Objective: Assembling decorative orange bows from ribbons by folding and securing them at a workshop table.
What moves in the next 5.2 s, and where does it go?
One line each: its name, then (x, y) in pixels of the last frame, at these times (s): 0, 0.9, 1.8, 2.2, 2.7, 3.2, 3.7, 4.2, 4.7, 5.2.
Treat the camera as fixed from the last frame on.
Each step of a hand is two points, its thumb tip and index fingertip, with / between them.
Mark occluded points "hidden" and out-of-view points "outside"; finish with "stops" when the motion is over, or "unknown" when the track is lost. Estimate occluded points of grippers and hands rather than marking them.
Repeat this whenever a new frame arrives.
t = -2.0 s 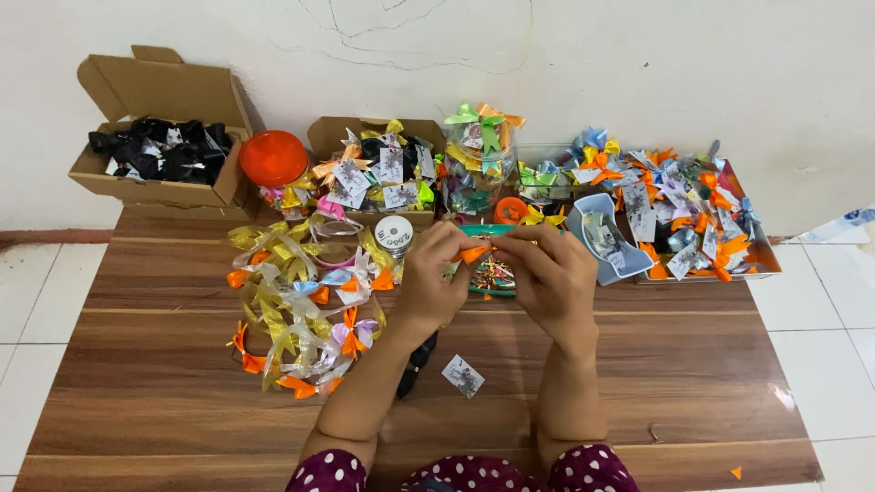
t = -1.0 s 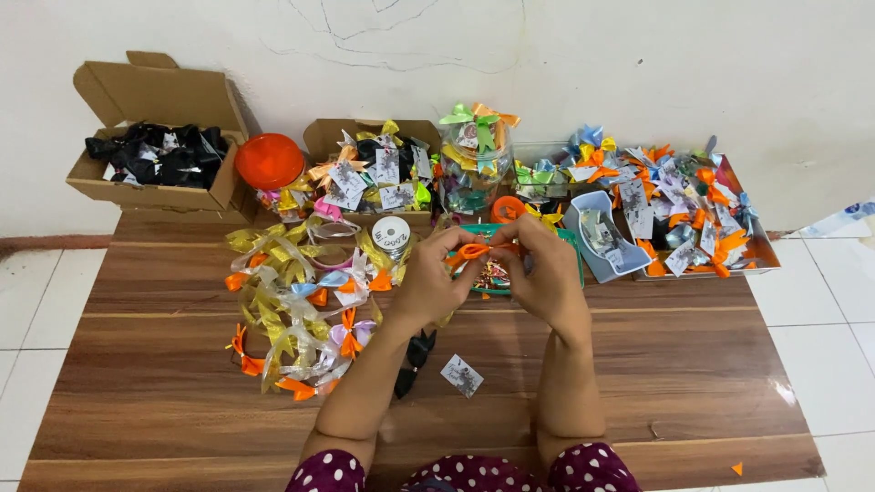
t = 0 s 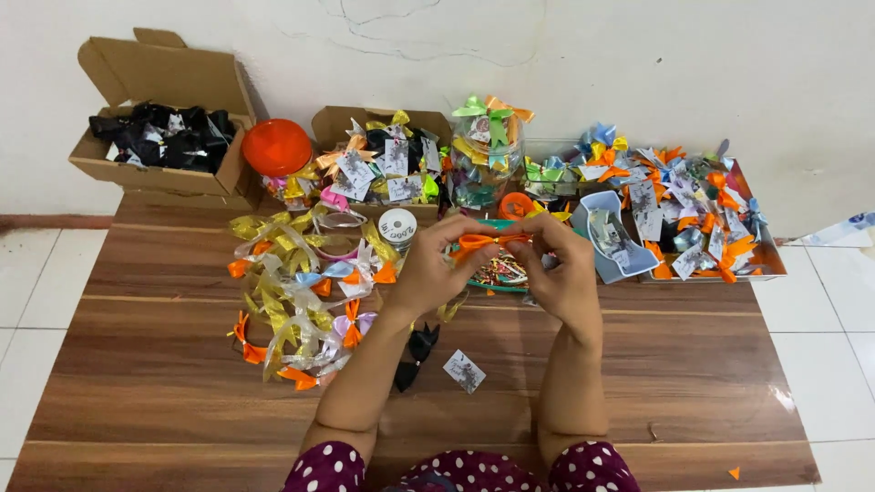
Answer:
orange ribbon bow: (489, 242) (475, 224) (487, 229) (490, 232) (486, 206) (490, 216) (486, 212) (494, 211) (499, 212) (498, 217)
small printed paper tag: hidden (486, 306) (522, 294) (528, 287) (525, 259) (506, 237) (504, 233) (507, 225) (507, 227) (495, 248)
left hand: (496, 248)/(498, 237) (473, 223)/(472, 223) (487, 232)/(483, 227) (493, 232)/(490, 230) (474, 215)/(474, 207) (495, 231)/(485, 214) (478, 218)/(476, 211) (479, 223)/(482, 213) (490, 233)/(494, 222) (488, 223)/(495, 221)
right hand: (505, 238)/(502, 231) (474, 239)/(475, 241) (502, 234)/(517, 193) (508, 222)/(503, 226) (534, 224)/(527, 205) (518, 214)/(525, 197) (510, 228)/(515, 204) (514, 223)/(535, 194) (512, 223)/(531, 187) (500, 223)/(499, 222)

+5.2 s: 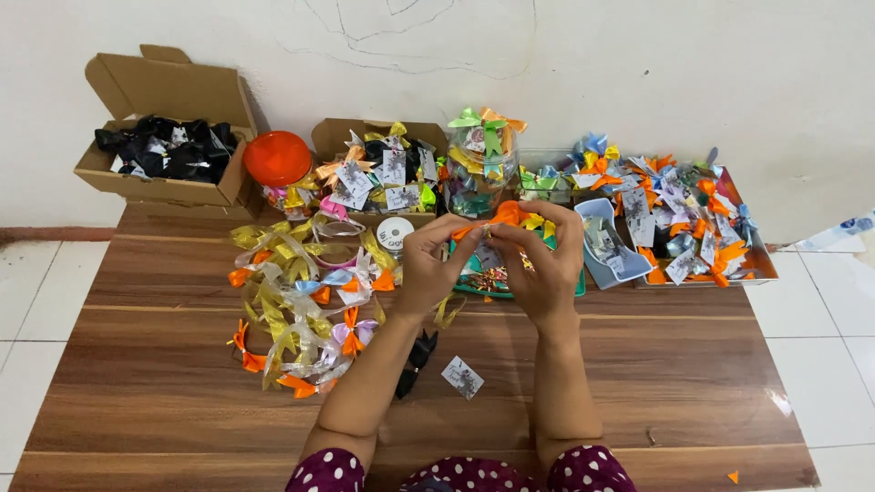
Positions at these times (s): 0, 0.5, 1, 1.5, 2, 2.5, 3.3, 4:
orange ribbon bow: (492, 223) (489, 234) (480, 242) (491, 251) (494, 238) (507, 243) (506, 238) (508, 230)
small printed paper tag: (489, 253) (494, 260) (493, 264) (499, 261) (504, 257) (513, 268) (508, 263) (498, 258)
left hand: (482, 229)/(490, 227) (483, 240)/(491, 237) (488, 242)/(496, 236) (494, 250)/(498, 244) (493, 245)/(494, 233) (499, 255)/(500, 248) (498, 250)/(496, 244) (478, 230)/(486, 223)
right hand: (494, 229)/(493, 228) (509, 232)/(505, 237) (500, 231)/(488, 232) (507, 238)/(502, 246) (516, 237)/(529, 202) (516, 238)/(518, 216) (518, 228)/(509, 205) (501, 251)/(514, 191)

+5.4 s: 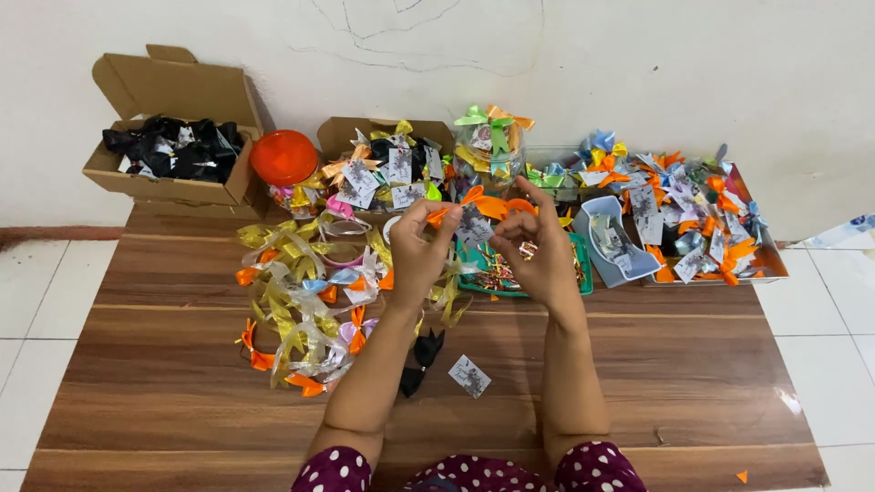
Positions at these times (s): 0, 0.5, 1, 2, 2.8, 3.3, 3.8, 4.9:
orange ribbon bow: (479, 206) (478, 187) (373, 146) (350, 176) stops
orange ribbon bow: (376, 282) (376, 282) (376, 282) hidden (459, 277) (467, 320) (478, 326) (488, 315)
small printed paper tag: (472, 227) (477, 202) (376, 160) (359, 202) stops
left hand: (460, 207)/(461, 212) (365, 191)/(379, 176) (324, 198)/(332, 184) (406, 222)/(414, 214) (436, 256)/(435, 240) (459, 284)/(450, 280) (473, 292)/(459, 289) (480, 290)/(475, 279)
right hand: (494, 240)/(519, 178) (497, 222)/(512, 194) (389, 180)/(392, 169) (389, 302)/(387, 287) (477, 266)/(474, 267) (497, 293)/(480, 281) (486, 295)/(488, 304) (521, 291)/(571, 254)

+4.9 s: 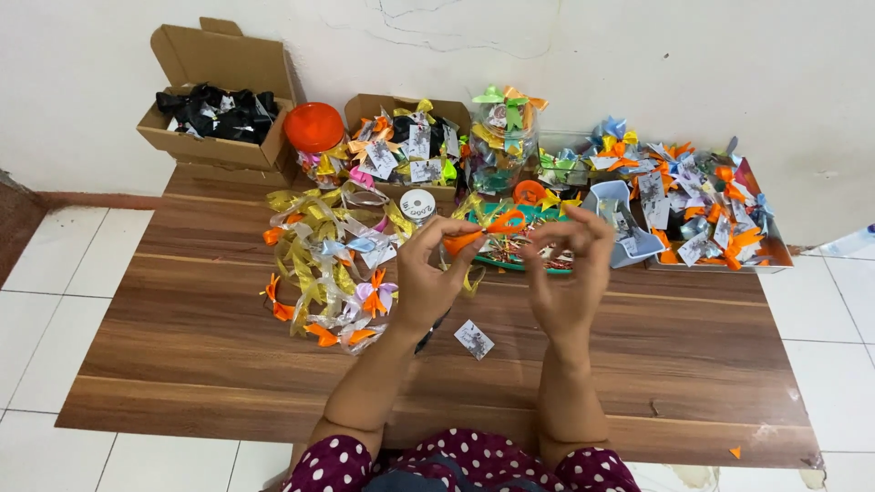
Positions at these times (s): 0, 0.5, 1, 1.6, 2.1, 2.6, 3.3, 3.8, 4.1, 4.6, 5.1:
orange ribbon bow: (484, 232) (492, 239) (491, 242) (498, 252) (488, 238) (476, 229) (487, 243) (489, 240) (490, 240) (492, 243) (498, 246)
left hand: (483, 239)/(479, 228) (495, 246)/(488, 228) (485, 242)/(484, 242) (499, 258)/(496, 252) (486, 238)/(484, 237) (473, 231)/(471, 232) (481, 244)/(481, 244) (482, 238)/(481, 240) (479, 237)/(480, 241) (484, 240)/(483, 246) (494, 255)/(494, 239)
right hand: (521, 239)/(569, 206) (502, 245)/(544, 202) (511, 242)/(541, 190) (502, 242)/(510, 234) (507, 238)/(525, 194) (486, 263)/(524, 193) (501, 266)/(511, 204) (502, 245)/(514, 223) (504, 248)/(522, 198) (503, 258)/(532, 215) (505, 242)/(514, 222)

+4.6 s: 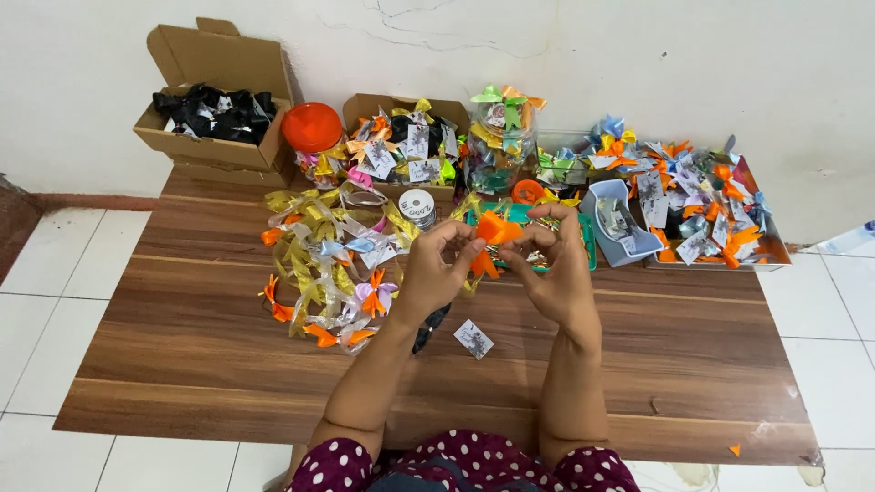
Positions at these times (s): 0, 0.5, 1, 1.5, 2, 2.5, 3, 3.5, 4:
left hand: (482, 238)/(481, 244) (492, 253)/(492, 237) (488, 232)/(484, 240) (490, 232)/(488, 242) (494, 247)/(497, 243) (488, 241)/(488, 241) (491, 242)/(490, 244) (499, 244)/(497, 244) (495, 232)/(492, 228)
right hand: (501, 256)/(530, 212) (504, 240)/(513, 220) (492, 253)/(509, 205) (493, 247)/(492, 230) (498, 240)/(494, 235) (495, 236)/(490, 238) (498, 235)/(493, 240) (502, 235)/(498, 242) (490, 250)/(517, 192)

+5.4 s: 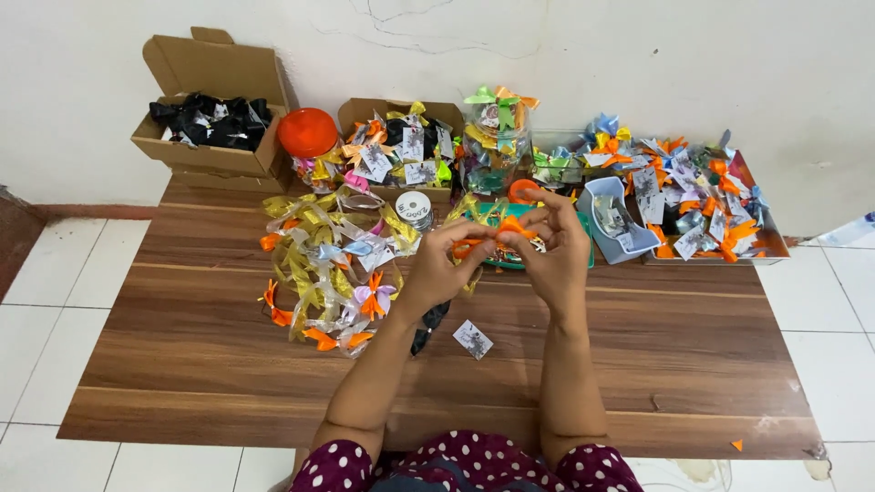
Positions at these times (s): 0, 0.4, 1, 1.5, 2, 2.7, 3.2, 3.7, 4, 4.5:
orange ribbon bow: (494, 236) (476, 228) (473, 218) (479, 231) (490, 233) (497, 228) (484, 223) (481, 221) (439, 203) (444, 207)
left hand: (495, 245)/(498, 238) (479, 231)/(480, 228) (473, 221)/(469, 214) (477, 226)/(478, 225) (489, 240)/(490, 223) (499, 238)/(498, 231) (481, 222)/(479, 224) (481, 220)/(479, 220) (439, 205)/(437, 205) (446, 209)/(445, 209)
right hand: (502, 230)/(528, 188) (487, 243)/(505, 203) (466, 248)/(517, 196) (487, 261)/(517, 196) (494, 229)/(503, 230) (509, 220)/(506, 221) (479, 246)/(511, 192) (487, 248)/(514, 189) (641, 205)/(650, 193) (605, 211)/(621, 233)

